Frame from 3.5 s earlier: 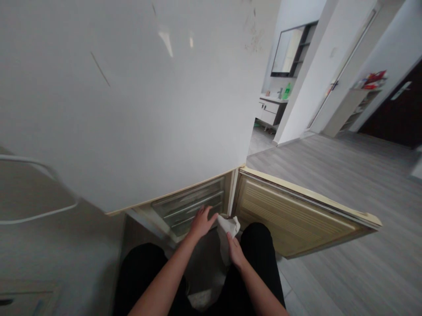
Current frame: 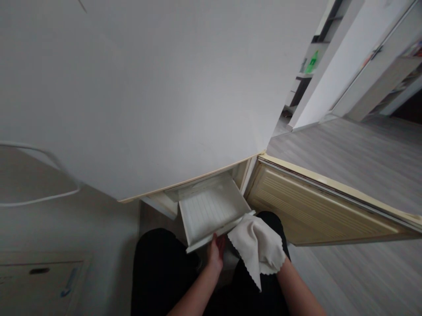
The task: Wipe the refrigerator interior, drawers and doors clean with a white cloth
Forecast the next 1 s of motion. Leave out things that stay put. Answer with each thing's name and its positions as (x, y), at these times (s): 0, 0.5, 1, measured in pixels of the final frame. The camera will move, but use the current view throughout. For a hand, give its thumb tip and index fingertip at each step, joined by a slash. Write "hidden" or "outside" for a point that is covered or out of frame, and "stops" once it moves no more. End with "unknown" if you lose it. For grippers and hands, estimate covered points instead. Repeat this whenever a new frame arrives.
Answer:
white cloth: (256, 246) (223, 226) (200, 211)
left hand: (216, 234)/(218, 234) (218, 250)/(213, 231) (208, 262)/(204, 240)

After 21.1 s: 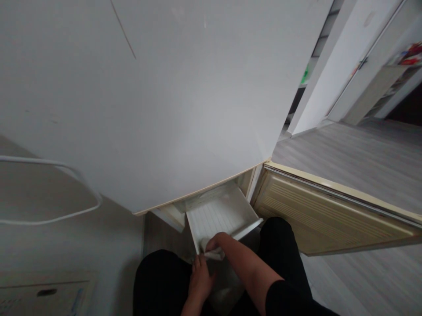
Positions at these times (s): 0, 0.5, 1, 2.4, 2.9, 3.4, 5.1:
white cloth: (210, 249) (210, 233) (211, 220) (233, 227) (245, 232) (235, 223) hidden
white plastic fridge drawer: (220, 219) (219, 221) (222, 221) (219, 219) (219, 221) (216, 209) (213, 204)
left hand: (211, 270)/(201, 256) (214, 267)/(203, 256) (213, 270)/(204, 257) (212, 267)/(205, 253) (236, 247)/(236, 244) (219, 223)/(219, 218) unknown

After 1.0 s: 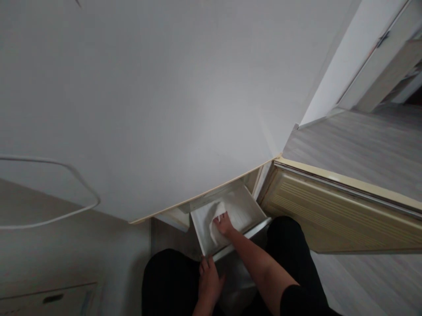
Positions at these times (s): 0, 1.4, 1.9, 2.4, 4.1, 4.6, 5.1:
white cloth: (216, 219) (239, 228) (252, 233) (241, 223) hidden hidden (237, 202)
white plastic fridge drawer: (228, 219) (224, 219) (224, 221) (221, 209) (218, 203) stops
left hand: (220, 272)/(210, 258) (219, 268)/(211, 254) (243, 249)/(243, 244) (225, 224)/(225, 219) unknown
right hand: (211, 224)/(212, 221) (242, 232)/(243, 234) (259, 235)/(255, 237) (247, 230)/(244, 233) (238, 229)/(235, 224) (249, 230)/(245, 224) (249, 228)/(247, 224)

